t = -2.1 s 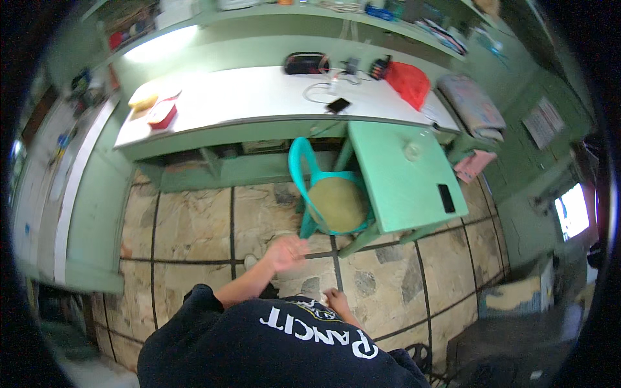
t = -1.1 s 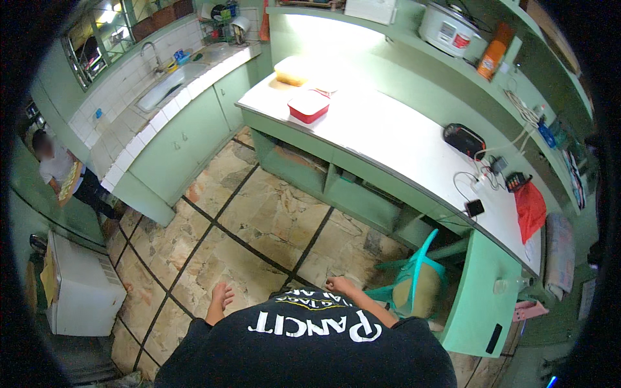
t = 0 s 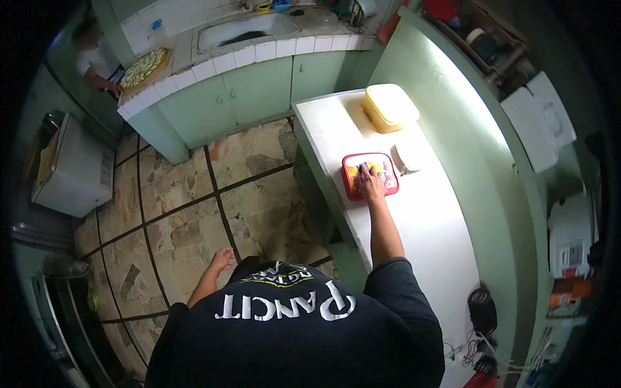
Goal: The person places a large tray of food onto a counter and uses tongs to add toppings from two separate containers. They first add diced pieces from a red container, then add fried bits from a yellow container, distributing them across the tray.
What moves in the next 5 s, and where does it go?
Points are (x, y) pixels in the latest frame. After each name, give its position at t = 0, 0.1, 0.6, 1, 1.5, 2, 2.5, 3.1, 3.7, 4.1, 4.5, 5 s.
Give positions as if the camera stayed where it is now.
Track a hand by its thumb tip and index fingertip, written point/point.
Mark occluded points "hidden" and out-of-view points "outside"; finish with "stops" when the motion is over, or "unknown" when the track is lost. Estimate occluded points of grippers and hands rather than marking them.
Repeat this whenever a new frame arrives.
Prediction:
red plastic container: (367, 180) (369, 187) (158, 26) stops
red container lid with printed label: (371, 175) (371, 182) (157, 23) stops
left hand: (232, 251)/(232, 249) (225, 258)/(226, 256) (210, 236)/(212, 236) (167, 199)/(170, 203) (191, 192)/(190, 193) (106, 121)/(112, 122) (119, 88)/(123, 94) (117, 81)/(120, 87) (121, 75)/(125, 82) (118, 77)/(124, 81) (125, 69)/(129, 73) (126, 72)/(130, 76)
right hand: (358, 177)/(364, 165) (358, 189)/(363, 175) (363, 161)/(367, 158) (318, 120)/(336, 121) (263, 136)/(266, 135) (184, 57)/(183, 61) (176, 58)/(176, 62) (170, 56)/(171, 61) (167, 54)/(170, 56) (162, 51)/(166, 52) (164, 53)/(167, 53) (168, 61)/(172, 61)

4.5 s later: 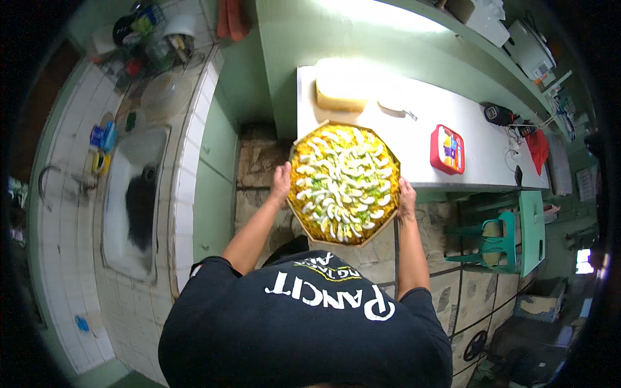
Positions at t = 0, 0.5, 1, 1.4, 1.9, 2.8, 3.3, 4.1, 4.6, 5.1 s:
red plastic container: (444, 151) (444, 151) (444, 151) (464, 174) (439, 192) (428, 184) stops
red container lid with printed label: (450, 148) (450, 148) (450, 148) (472, 170) (453, 189) (463, 188) (459, 183) stops
metal tongs: (405, 112) (405, 112) (405, 112) (405, 112) (405, 112) (405, 112) (405, 134) (463, 157) (448, 176) (434, 156)
left hand: (292, 163)/(296, 171) (292, 170)/(295, 177) (280, 170)/(277, 178) (295, 164)/(291, 160) (407, 220)/(408, 214) (409, 219)/(404, 231) (265, 337)/(266, 338) (286, 299)/(288, 291) (255, 260)/(252, 245) (251, 289)/(248, 281)
right hand: (405, 180)/(400, 176) (401, 191)/(397, 187) (395, 175)/(388, 175) (435, 182)/(443, 178) (414, 218)/(414, 213) (472, 204)/(471, 205) (403, 137)/(409, 134) (467, 180)/(466, 183) (442, 195)/(447, 196) (435, 180)/(433, 184)

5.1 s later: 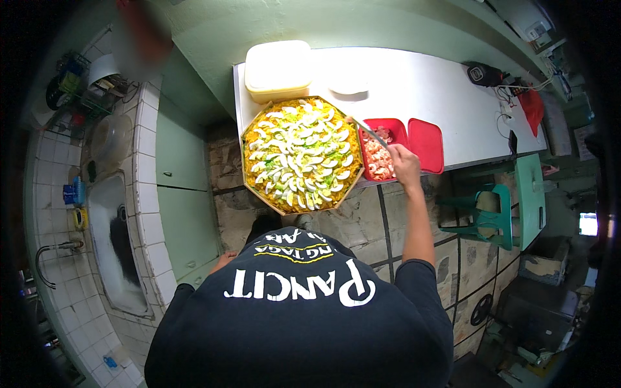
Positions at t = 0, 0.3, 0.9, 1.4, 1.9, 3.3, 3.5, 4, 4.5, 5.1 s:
metal tongs: (372, 134) (348, 125) (343, 122) (307, 113) (341, 102) (331, 96) (376, 129) (345, 124) (344, 123) (403, 147)
left hand: (237, 257)/(235, 249) (236, 235)/(235, 230) (233, 235)/(233, 230) (236, 242)/(236, 238) (234, 239)/(235, 235) (236, 241)/(236, 237) (238, 238)/(237, 234) (238, 235)/(238, 231) (237, 239)/(237, 234) (235, 240)/(235, 237)
right hand: (390, 146)/(390, 149) (364, 135)/(368, 138) (364, 131)/(368, 132) (332, 122)/(339, 123) (366, 118)/(368, 120) (360, 114)/(363, 112) (388, 134)/(389, 135) (364, 135)/(366, 135) (363, 135)/(365, 135) (416, 158)/(418, 162)

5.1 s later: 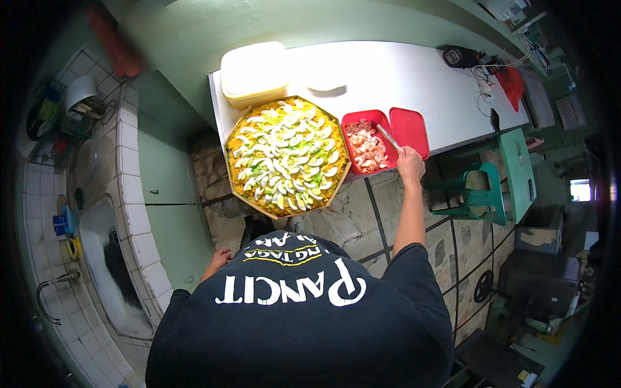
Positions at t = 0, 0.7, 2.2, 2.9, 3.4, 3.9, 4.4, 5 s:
metal tongs: (388, 137) (393, 147) (387, 153) (286, 144) (290, 121) (385, 147) (385, 146) (374, 146)
left hand: (230, 250)/(229, 247) (233, 237)/(233, 233) (236, 239)/(236, 234) (237, 245)/(237, 241) (235, 260)/(234, 256) (232, 240)/(232, 236) (232, 245)/(232, 240) (236, 245)/(235, 241)
right hand: (401, 146)/(404, 150) (405, 155)/(409, 158) (401, 160)/(405, 163) (313, 147)/(314, 145) (319, 130)/(319, 127) (396, 156)/(400, 158) (401, 156)/(404, 157) (393, 160)/(394, 160)

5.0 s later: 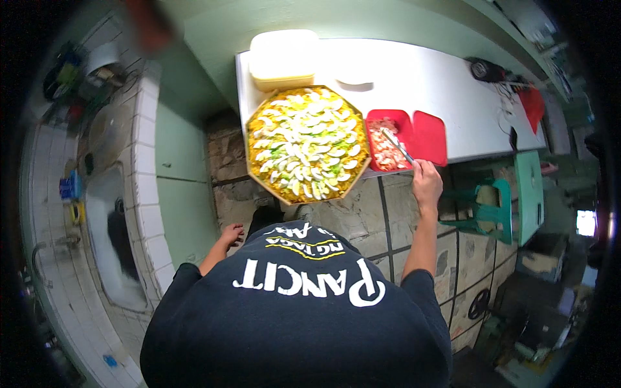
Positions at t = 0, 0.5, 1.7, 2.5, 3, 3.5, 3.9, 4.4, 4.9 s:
metal tongs: (398, 145) (301, 167) (372, 179) (408, 158) (396, 161) (416, 155) (412, 154) (416, 152) (416, 149)
right hand: (415, 161)/(415, 162) (324, 173)/(326, 170) (396, 196)/(396, 193) (419, 172)/(423, 172) (413, 181)/(414, 178) (426, 177)/(426, 176) (424, 167)/(426, 168) stops

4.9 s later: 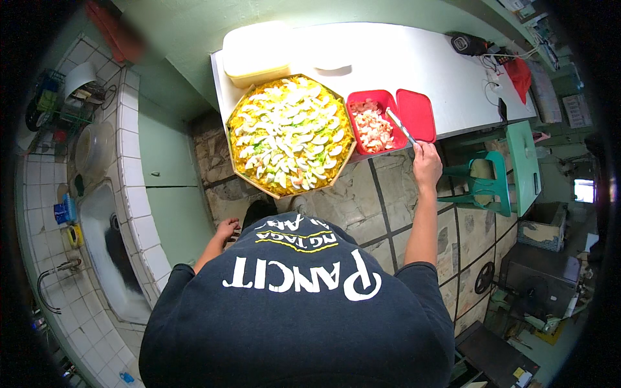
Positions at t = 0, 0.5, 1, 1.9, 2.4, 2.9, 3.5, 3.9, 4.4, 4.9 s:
metal tongs: (401, 127) (358, 165) (402, 135) (398, 135) (397, 137) (337, 109) (392, 98) (392, 126) (398, 123) (289, 127)
left hand: (238, 221)/(238, 218) (239, 221)/(240, 217) (238, 221)/(239, 217) (237, 222)/(238, 219) (238, 222)/(239, 219) (237, 224)/(239, 221) (232, 239)/(232, 237) (233, 220)/(234, 216) (231, 233)/(233, 229) (238, 225)/(239, 222)
right hand: (415, 144)/(416, 143) (378, 178)/(380, 169) (414, 147)/(418, 147) (413, 143)/(415, 142) (411, 143)/(414, 150) (363, 122)/(364, 121) (406, 117)/(406, 117) (405, 137)/(409, 138) (413, 138)/(414, 135) (312, 136)/(312, 128)

